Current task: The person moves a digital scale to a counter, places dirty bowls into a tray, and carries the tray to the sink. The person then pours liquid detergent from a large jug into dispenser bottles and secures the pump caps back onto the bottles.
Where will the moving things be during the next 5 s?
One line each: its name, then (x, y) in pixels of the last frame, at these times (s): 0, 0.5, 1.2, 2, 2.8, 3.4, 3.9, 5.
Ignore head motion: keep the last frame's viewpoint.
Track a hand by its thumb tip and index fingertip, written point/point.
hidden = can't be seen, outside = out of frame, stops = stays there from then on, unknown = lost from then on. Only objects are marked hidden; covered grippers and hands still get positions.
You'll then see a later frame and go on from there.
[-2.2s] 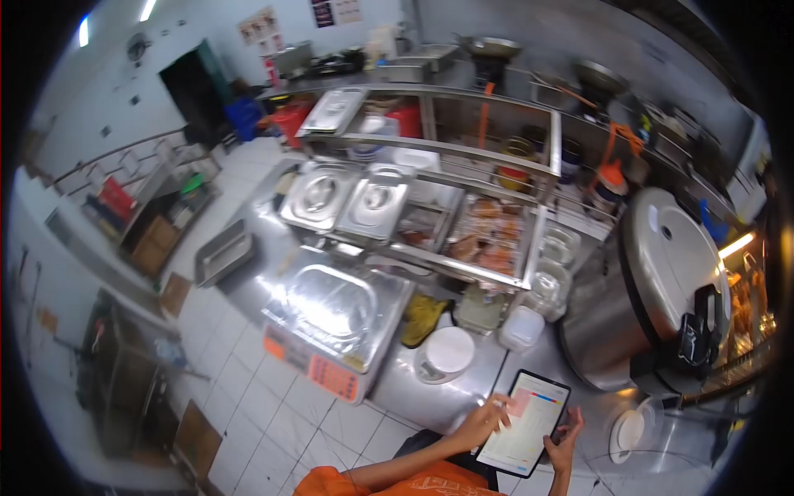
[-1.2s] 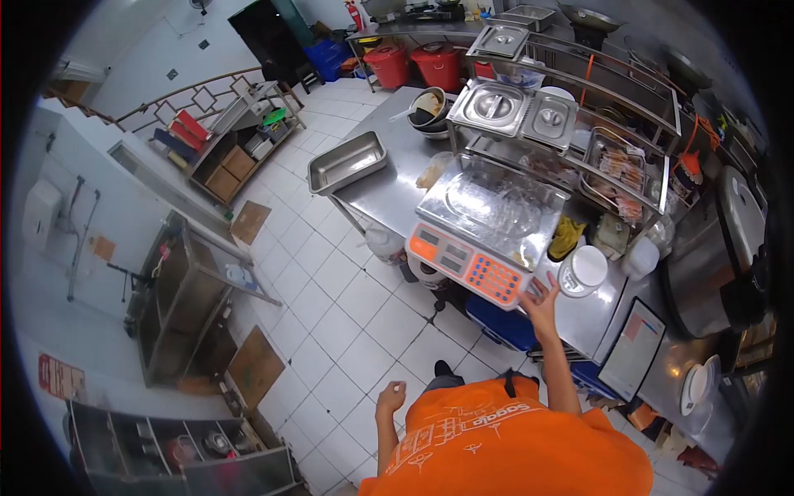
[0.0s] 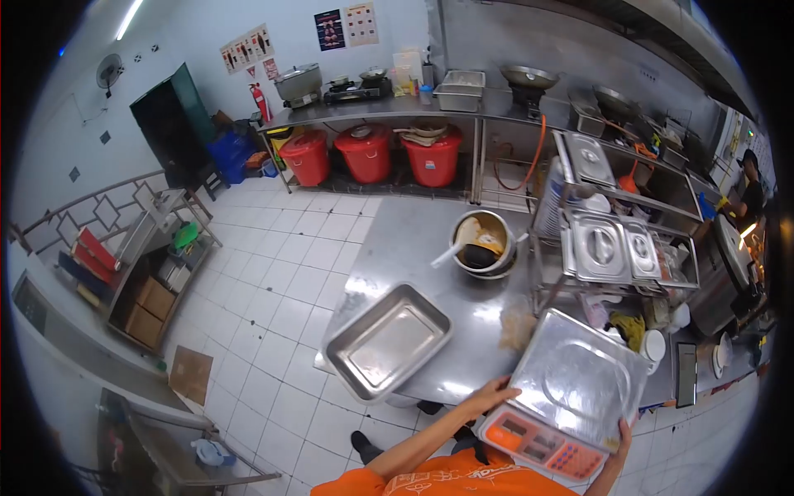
digital scale with orange keypad: (571, 391) (362, 358) (248, 238) (258, 170) (289, 149) hidden hidden hidden
left hand: (520, 390)/(519, 378) (248, 352)/(282, 329) (204, 253)/(215, 256) (232, 166)/(236, 170) (272, 139)/(276, 143) (286, 139)/(289, 143) (288, 139)/(290, 143) (377, 151)/(379, 156)
right hand: (624, 420)/(625, 403) (463, 424)/(465, 402) (260, 216)/(280, 206) (272, 149)/(281, 153) (312, 138)/(314, 142) (315, 140)/(318, 146) (315, 145)/(318, 151) (271, 189)/(269, 196)

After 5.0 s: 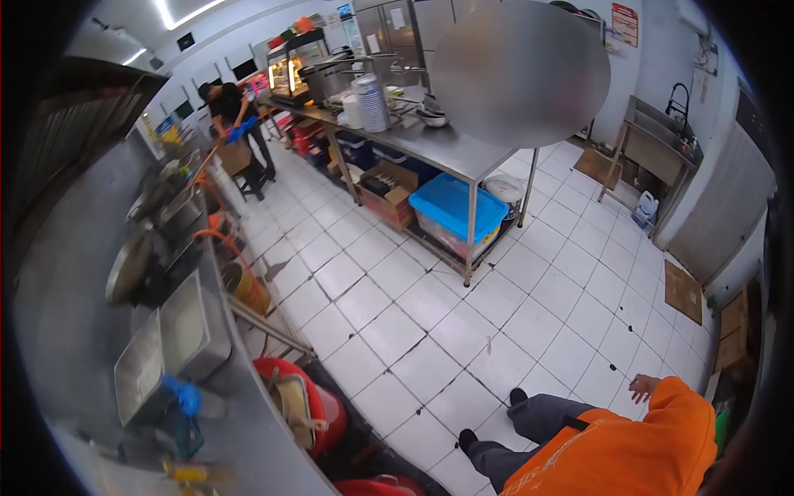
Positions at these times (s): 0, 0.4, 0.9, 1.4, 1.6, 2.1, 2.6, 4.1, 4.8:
rectangular steel tray: (506, 110) (506, 110) (506, 110) (506, 110) (503, 107) (509, 85) (508, 99) (511, 98) (509, 76)
round bowl with white flour residue: hidden hidden (504, 174) (509, 125) (514, 120) (520, 114) hidden hidden hidden
small steel pot with sauce and white spoon: (436, 105) (436, 105) (436, 105) (436, 105) (436, 105) (436, 105) (421, 111) (408, 114) (408, 114)
steel bowl with brown residue: hidden hidden hidden hidden hidden hidden (440, 112) (442, 102) (501, 98)
crumpled white tissue: hidden hidden hidden hidden hidden hidden (439, 112) (438, 100) (498, 97)
left hand: (384, 453)/(384, 450) (433, 378)/(427, 385) (496, 195)/(479, 197) (499, 131)/(489, 131) (504, 125)/(494, 127) (445, 107)/(435, 112) (423, 112)/(414, 115) (439, 98)/(433, 102) (484, 90)/(480, 90)
right hand: (630, 391)/(630, 388) (633, 362)/(632, 362) (605, 240)/(603, 240) (544, 111)/(546, 110) (529, 113)/(529, 110) (532, 88)/(528, 86) (529, 101)/(524, 99) (545, 110)/(534, 96) (518, 85)/(515, 73)

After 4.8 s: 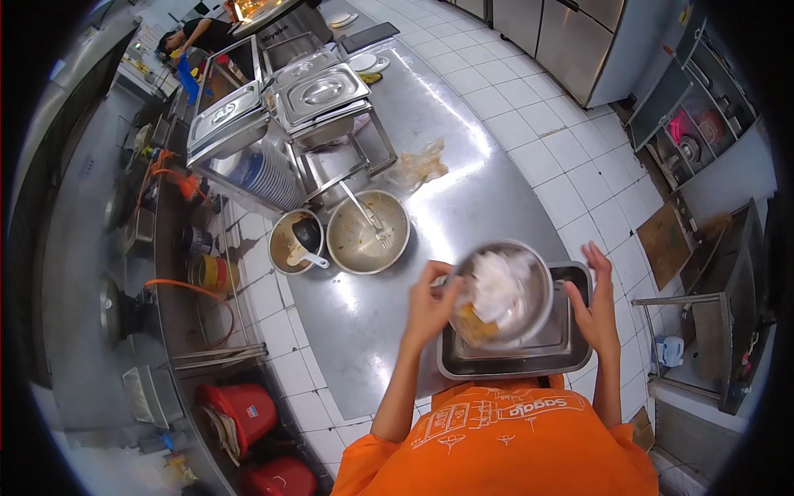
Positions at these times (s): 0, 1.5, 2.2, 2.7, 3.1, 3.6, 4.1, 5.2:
rectangular steel tray: (527, 325) (515, 324) (517, 324) (520, 322) (528, 322) (510, 327) (640, 262) (750, 297)
steel bowl with brown residue: (499, 295) (495, 320) (494, 320) (494, 315) (498, 309) (479, 322) (628, 256) (751, 291)
greasy mixing bowl with tongs: (368, 232) (309, 215) (275, 243) (279, 247) (279, 247) hidden hidden hidden
stained plastic glove: (418, 166) (418, 166) (418, 166) (418, 166) (459, 196) (498, 354) hidden (742, 286)
crumpled white tissue: (498, 284) (501, 312) (501, 312) (499, 312) (498, 308) hidden hidden (743, 297)
left hand: (456, 277)/(448, 270) (320, 255)/(316, 248) (270, 271)/(277, 277) (388, 199)/(384, 182) (437, 223)/(440, 215) (435, 326)/(430, 315) (635, 214)/(616, 205) (754, 269)/(746, 281)
right hand: (567, 292)/(592, 245) (590, 313)/(603, 276) (590, 314)/(604, 276) (584, 326)/(600, 290) (579, 341)/(579, 309) (580, 324)/(553, 323) (680, 248)/(655, 247) (739, 326)/(736, 322)

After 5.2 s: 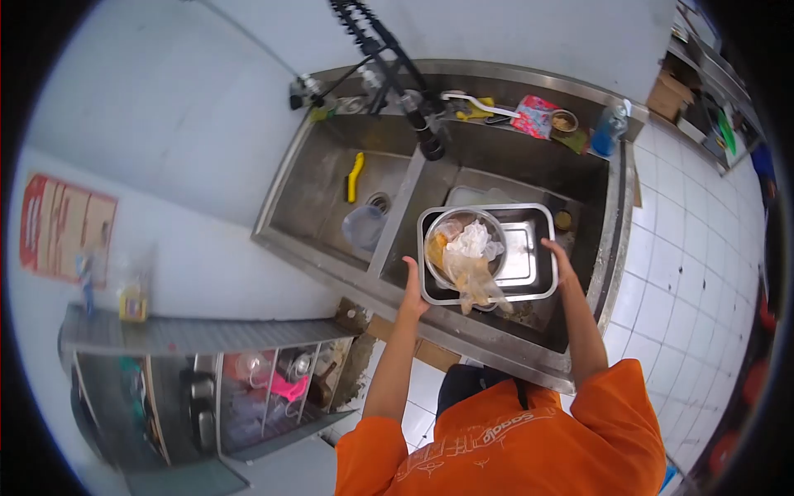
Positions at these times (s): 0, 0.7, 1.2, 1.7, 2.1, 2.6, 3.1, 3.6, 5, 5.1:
rectangular steel tray: (488, 254) (484, 266) (508, 264) stops
steel bowl with brown residue: (465, 248) (472, 262) (484, 262) (532, 275) stops
stained plastic glove: (474, 280) (463, 276) (476, 271) (538, 222) (549, 212) (552, 222) (545, 208) (547, 193) hidden hidden
crumpled white tissue: (471, 241) (478, 257) (506, 242) (539, 223) (557, 214) (560, 223) (549, 210) (556, 197) hidden hidden
left hand: (408, 255)/(440, 252) (438, 245)/(444, 257) (461, 246)/(457, 242) (470, 254)/(468, 229) (475, 253)/(484, 226) (516, 213)/(516, 205) (521, 199)/(525, 195) (460, 239)/(453, 220) (453, 234)/(454, 230) (448, 229)/(450, 228)
right hand: (544, 237)/(533, 243) (523, 269)/(535, 263) (479, 269)/(475, 248) (537, 228)/(539, 214) (557, 213)/(566, 205) (558, 226)/(564, 220) (551, 215)/(551, 205) (556, 199)/(562, 193) (465, 119)/(448, 98) (461, 122)/(446, 102)

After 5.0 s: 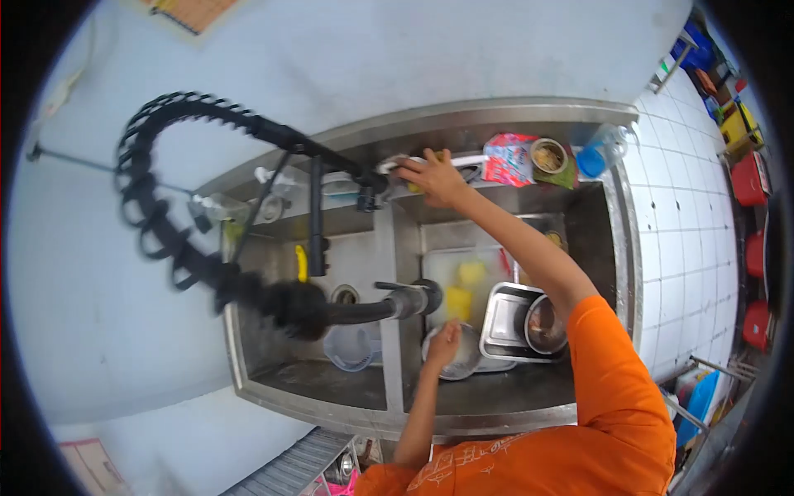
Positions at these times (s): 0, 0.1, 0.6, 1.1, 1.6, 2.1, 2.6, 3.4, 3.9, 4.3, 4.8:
white-handled brush with yellow cloth and scourer: (428, 165) (429, 171) (413, 164) (452, 274) (474, 328) (453, 304) (452, 341) stops
round metal sink strainer: (270, 208) (270, 208) (270, 208) (270, 208) (273, 210) hidden hidden (375, 301) (375, 301) hidden hidden
clear empty pump bottle: (279, 184) (279, 184) (279, 184) (279, 184) (279, 184) (279, 184) (279, 184) (275, 187) (236, 205) (223, 226) (223, 226)
pump bottle with blue detergent: (602, 151) (602, 151) (602, 151) (602, 151) (602, 151) (602, 151) (602, 151) (590, 262) (521, 366) (536, 438) outside
left hand: (459, 329)/(455, 320) (457, 335)/(455, 326) (420, 361)/(429, 348) (277, 237)/(267, 233) (289, 213)/(271, 203) (399, 285)/(385, 273) (385, 289)/(381, 280) (309, 190)/(273, 192) (271, 205)/(241, 209) (473, 413)/(481, 392) outside
right hand: (428, 194)/(398, 174) (423, 197)/(396, 179) (417, 183)/(397, 177) (453, 294)/(442, 270) (468, 338)/(469, 312) (447, 317)/(441, 294) (502, 260)/(511, 243) (586, 265)/(631, 233) (512, 375)/(562, 339) (521, 456)/(583, 420) outside/(567, 492)

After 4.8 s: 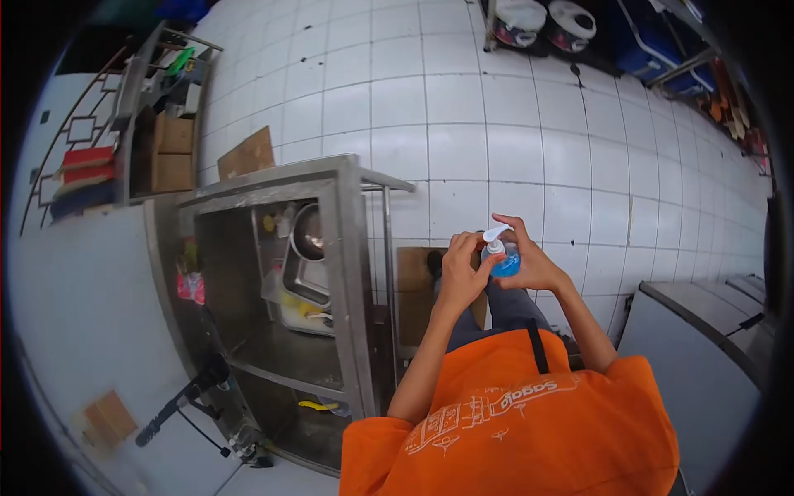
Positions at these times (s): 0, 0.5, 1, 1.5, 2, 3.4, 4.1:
pump bottle with blue detergent: (501, 258) (496, 210) (457, 187) (453, 185) (453, 184) (570, 167) (270, 408)
large detergent jug: hidden (340, 212) (340, 212) (340, 212) (338, 216) outside (302, 484)
left hand: (501, 255)/(487, 240) (491, 211)/(487, 200) (452, 183)/(447, 177) (348, 211)/(344, 214) (323, 218)/(316, 224) outside (309, 493)/(307, 486)
right hand: (502, 281)/(497, 216) (490, 217)/(495, 186) (455, 195)/(456, 172) (451, 192)/(452, 172) (451, 190)/(452, 171) (568, 176)/(612, 80) (273, 430)/(228, 398)

